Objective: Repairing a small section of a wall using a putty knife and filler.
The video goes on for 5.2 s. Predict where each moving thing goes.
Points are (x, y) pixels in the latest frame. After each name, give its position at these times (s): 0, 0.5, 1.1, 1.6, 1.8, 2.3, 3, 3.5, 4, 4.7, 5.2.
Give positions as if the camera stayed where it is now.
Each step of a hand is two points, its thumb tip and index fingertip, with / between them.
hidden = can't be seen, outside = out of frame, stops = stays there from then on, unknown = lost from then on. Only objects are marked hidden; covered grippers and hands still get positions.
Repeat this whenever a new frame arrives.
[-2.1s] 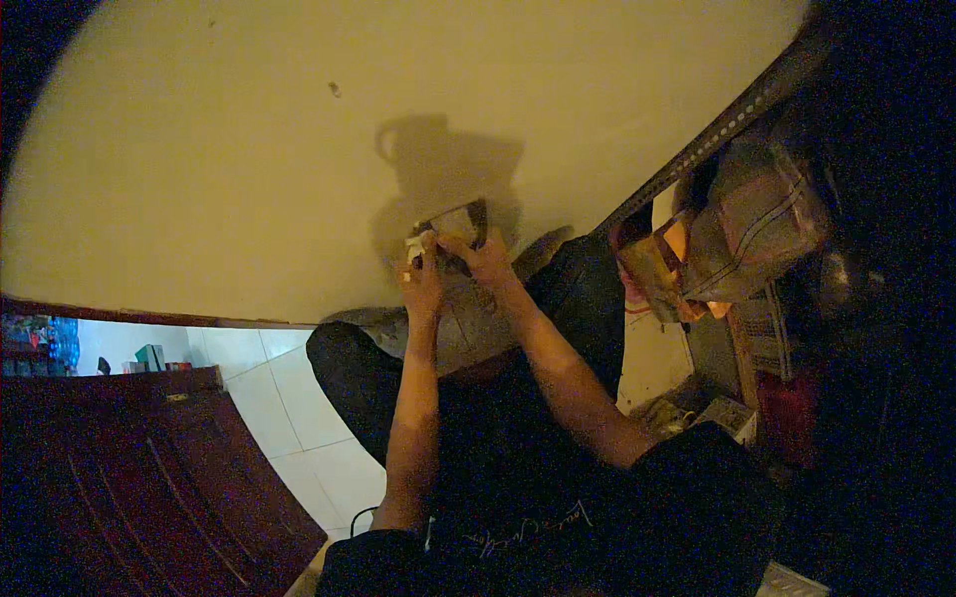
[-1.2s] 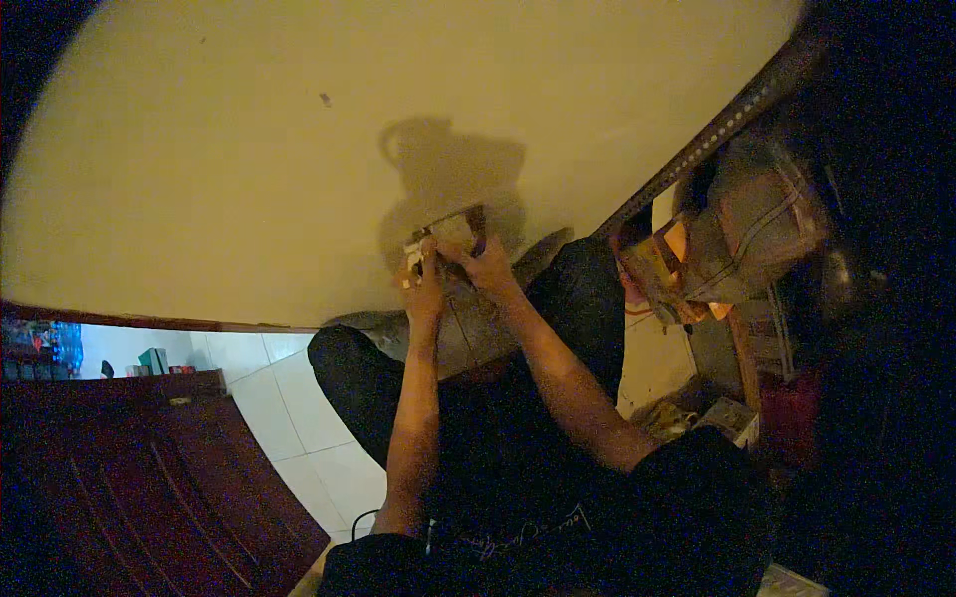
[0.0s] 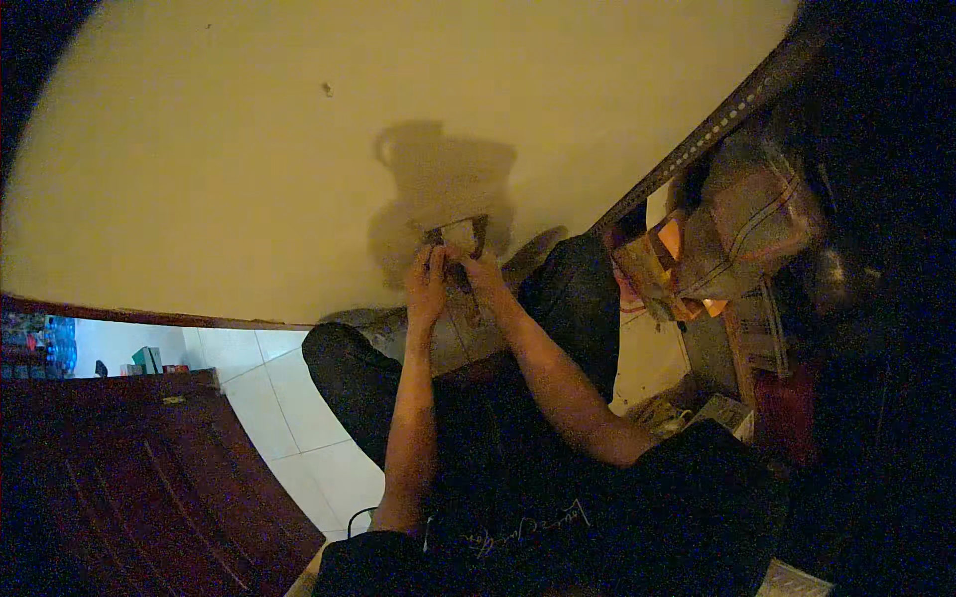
wide metal putty knife: (459, 239) (442, 247) (432, 250) (442, 243) (442, 246) (443, 236) (444, 234) (433, 231) stops
left hand: (430, 263)/(430, 256) (421, 255)/(425, 254) (426, 258)/(421, 249) (414, 246)/(417, 250) (416, 247)/(417, 248) (416, 239)/(419, 239) (408, 242)/(408, 238) (405, 239)/(405, 234) (402, 239)/(407, 239) (405, 235)/(407, 236) (405, 234)/(405, 228)
right hand: (435, 261)/(450, 250) (436, 255)/(435, 253) (430, 268)/(444, 250) (424, 256)/(431, 249) (430, 254)/(433, 247) (430, 251)/(437, 241) (420, 249)/(440, 236) (419, 245)/(431, 229) stops

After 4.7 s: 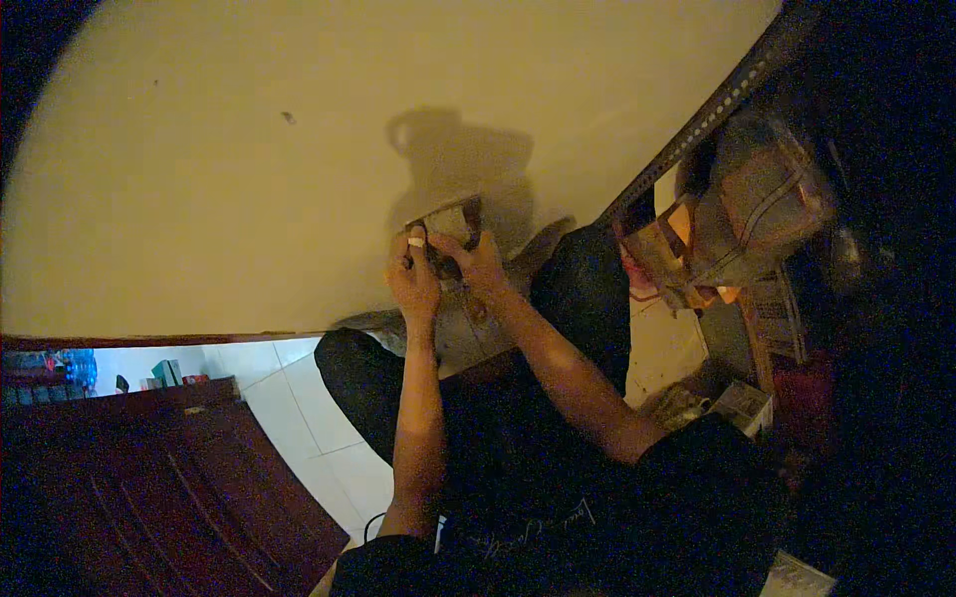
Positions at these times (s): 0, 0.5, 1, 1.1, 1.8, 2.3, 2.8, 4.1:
wide metal putty knife: (451, 227) (452, 226) (452, 234) (449, 237) (472, 247) (456, 239) stops
left hand: (419, 233)/(421, 233) (418, 232)/(419, 224) (420, 241)/(422, 239) (424, 248)/(423, 242) (447, 265)/(444, 258) (444, 248)/(441, 247) (437, 249)/(433, 246) (430, 248)/(427, 249)
right hand: (434, 240)/(449, 225) (436, 238)/(448, 225) (436, 247)/(443, 230) (440, 250)/(443, 238) (467, 255)/(478, 242) (453, 256)/(465, 235) (451, 248)/(452, 242) (443, 251)/(447, 244)

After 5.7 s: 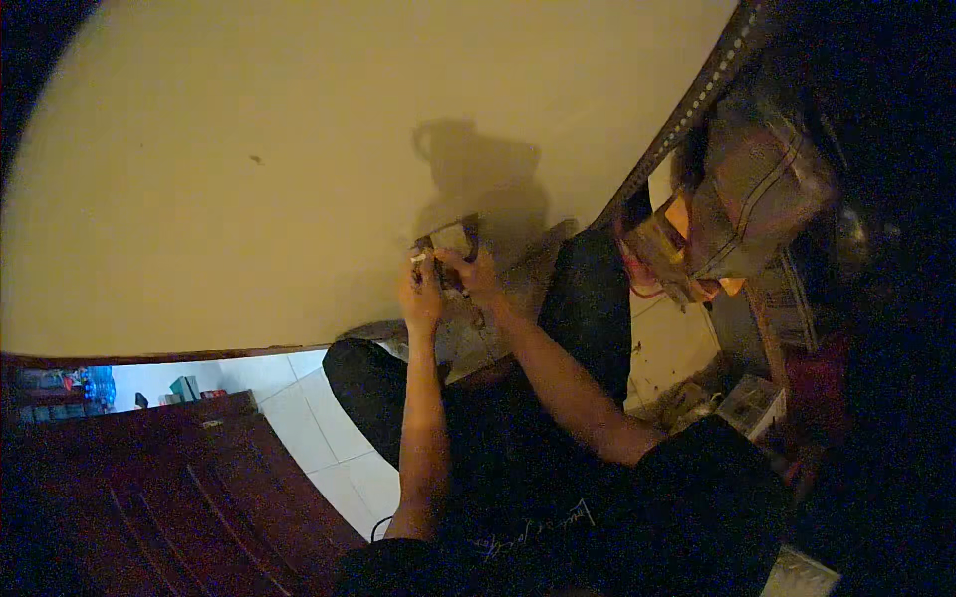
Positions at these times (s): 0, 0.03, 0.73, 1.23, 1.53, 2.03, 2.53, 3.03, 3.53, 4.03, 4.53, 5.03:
wide metal putty knife: (451, 243) (435, 253) (440, 244) (453, 236) (472, 230) (433, 241) (449, 234) (438, 242) (451, 243) (444, 244) (434, 237) (448, 234)
left hand: (428, 260)/(423, 254) (424, 263)/(419, 257) (422, 249)/(423, 250) (421, 255)/(419, 256) (425, 248)/(424, 249) (410, 252)/(413, 254) (414, 249)/(416, 257) (413, 247)/(419, 260) (423, 252)/(428, 260) (418, 252)/(423, 255) stops
right hand: (453, 256)/(458, 254) (445, 258)/(450, 255) (437, 253)/(447, 244) (434, 256)/(439, 246) (446, 261)/(445, 248) (425, 253)/(426, 248) (427, 261)/(436, 241) (423, 254)/(433, 238) (438, 255)/(449, 245) (432, 258)/(447, 239) (434, 249)/(447, 242) (437, 260)/(443, 246)

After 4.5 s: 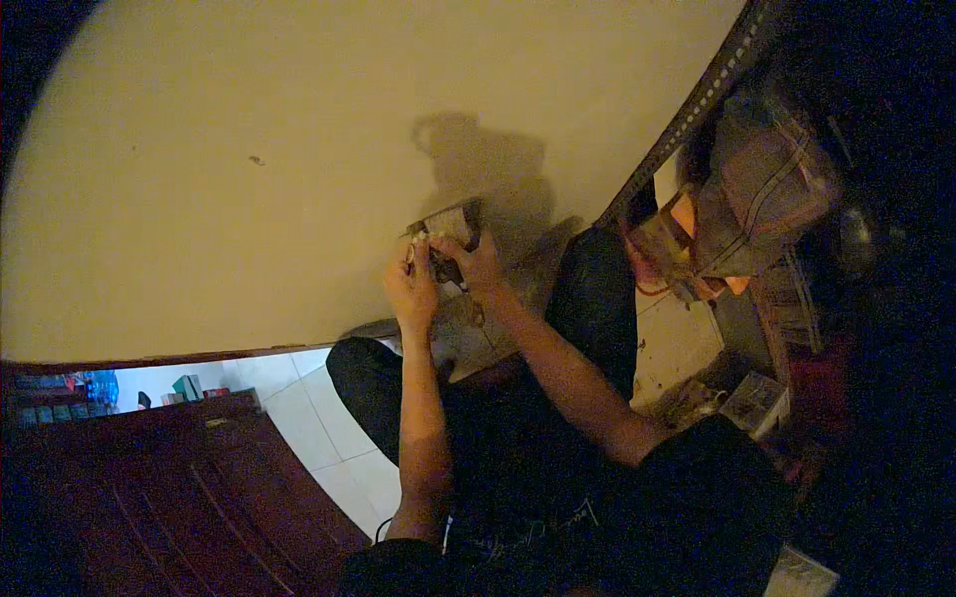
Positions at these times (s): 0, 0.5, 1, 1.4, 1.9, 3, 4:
wide metal putty knife: (450, 230) (464, 227) (459, 233) (466, 229) (457, 245) (467, 246) (454, 244)
left hand: (427, 235)/(432, 241) (434, 237)/(436, 242) (435, 239)/(438, 243) (438, 239)/(439, 240) (434, 257)/(435, 255) (433, 263)/(433, 258) (426, 261)/(423, 253)
right hand: (449, 242)/(461, 235) (451, 253)/(457, 239) (450, 242)/(449, 238) (456, 240)/(458, 234) (445, 260)/(449, 248) (450, 263)/(462, 245) (443, 267)/(460, 246)

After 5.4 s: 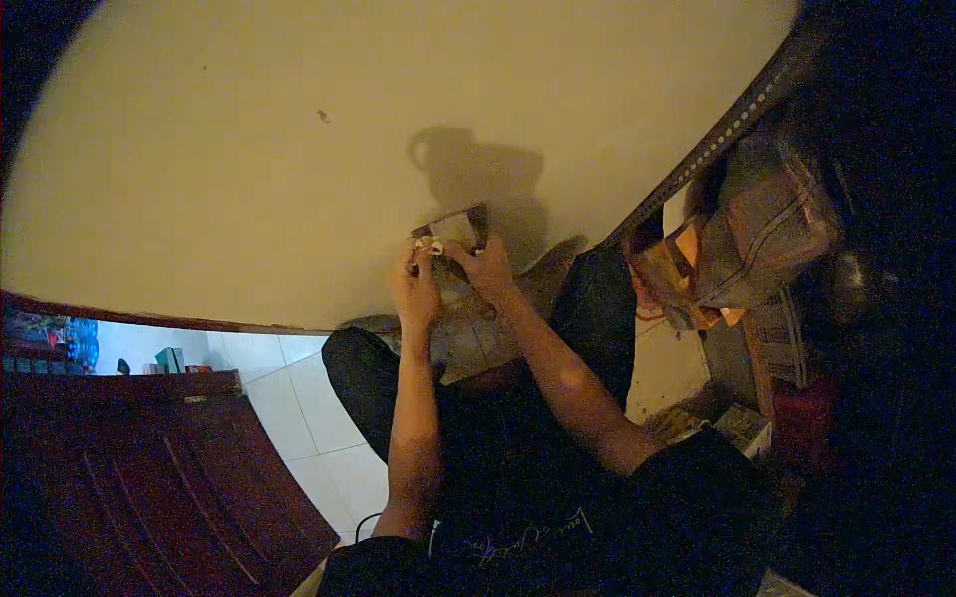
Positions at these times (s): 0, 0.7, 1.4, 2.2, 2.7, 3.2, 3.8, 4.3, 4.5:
wide metal putty knife: (456, 234) (462, 232) (466, 231) (455, 232) (477, 228) (466, 229) (471, 221) stops
left hand: (427, 247)/(427, 242) (427, 247)/(428, 243) (437, 240)/(442, 249) (431, 239)/(436, 240) (440, 235)/(443, 238) (438, 234)/(442, 237) (441, 227)/(440, 227) stops
right hand: (442, 252)/(465, 235) (446, 251)/(467, 240) (452, 247)/(470, 241) (446, 244)/(470, 239) (453, 243)/(475, 239) (451, 247)/(473, 231) (456, 237)/(472, 223) stops

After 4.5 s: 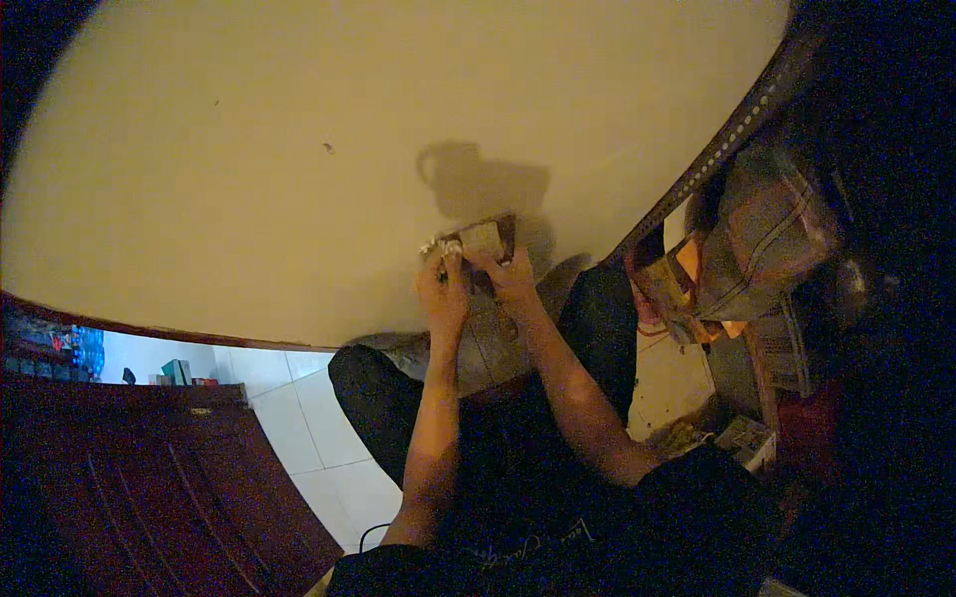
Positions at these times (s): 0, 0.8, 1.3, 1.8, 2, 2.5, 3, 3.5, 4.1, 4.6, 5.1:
wide metal putty knife: (482, 243) (489, 238) (490, 227) (487, 232) (483, 235) (484, 234) (479, 228) (485, 222) (477, 234) (493, 228) (489, 235)
left hand: (455, 247)/(448, 243) (461, 241)/(462, 245) (459, 231)/(459, 228) (458, 233)/(459, 233) (455, 236)/(454, 236) (454, 236)/(455, 237) (451, 229)/(453, 233) (450, 221)/(456, 226) (450, 227)/(454, 236) (451, 225)/(451, 235) (449, 245)/(450, 249)
right hand: (467, 253)/(477, 249) (473, 252)/(492, 245) (473, 238)/(491, 229) (472, 245)/(490, 237) (467, 243)/(478, 232) (470, 246)/(488, 241) (468, 239)/(484, 236) (466, 232)/(484, 222) (470, 240)/(487, 233) (469, 239)/(485, 227) (473, 245)/(493, 222)

